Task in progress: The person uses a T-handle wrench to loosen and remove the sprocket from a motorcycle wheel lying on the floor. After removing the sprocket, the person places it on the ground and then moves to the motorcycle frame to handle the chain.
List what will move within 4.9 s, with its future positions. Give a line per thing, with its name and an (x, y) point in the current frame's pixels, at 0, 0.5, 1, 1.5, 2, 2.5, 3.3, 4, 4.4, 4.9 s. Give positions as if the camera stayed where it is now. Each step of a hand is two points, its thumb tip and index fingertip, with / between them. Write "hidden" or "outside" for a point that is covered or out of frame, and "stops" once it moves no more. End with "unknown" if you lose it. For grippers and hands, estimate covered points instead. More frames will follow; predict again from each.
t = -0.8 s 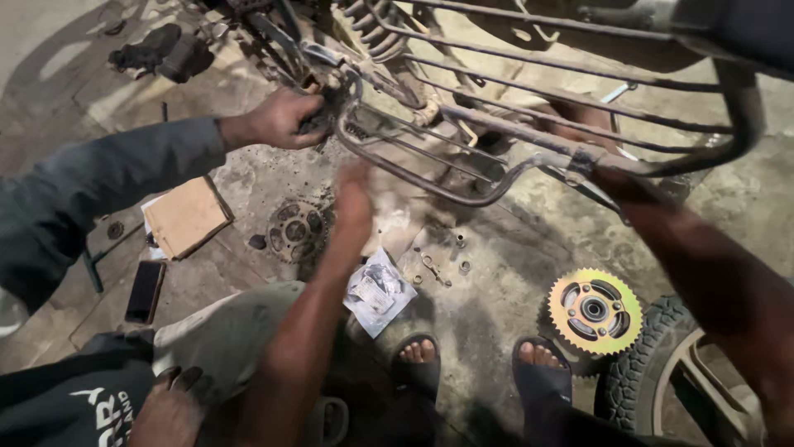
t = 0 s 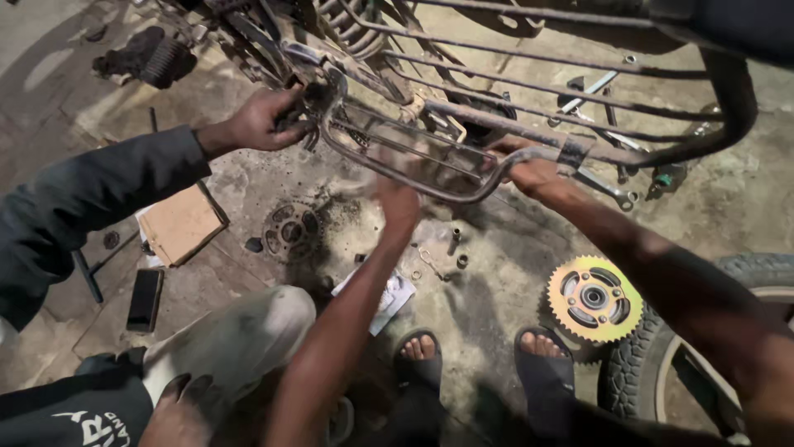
beige cloth rag: hidden (424, 137) (428, 127) (465, 224) (456, 181) (486, 184) (489, 184) (476, 182) (492, 184) (447, 174)
left hand: (412, 168)/(380, 147) (435, 163)/(425, 135) (466, 166)/(447, 137) (434, 221)/(438, 218) (451, 196)/(467, 200) (469, 219)/(481, 231) (471, 210)/(483, 215) (472, 193)/(491, 198) (450, 212)/(461, 215) (440, 198)/(457, 197)
right hand: (490, 157)/(489, 154) (479, 219)/(479, 217) (484, 230)/(482, 225) (476, 219)/(466, 224) (465, 165)/(463, 162) (473, 153)/(469, 145) (481, 145)/(478, 141) (479, 137)/(468, 108) (498, 153)/(489, 132) (487, 166)/(483, 157)

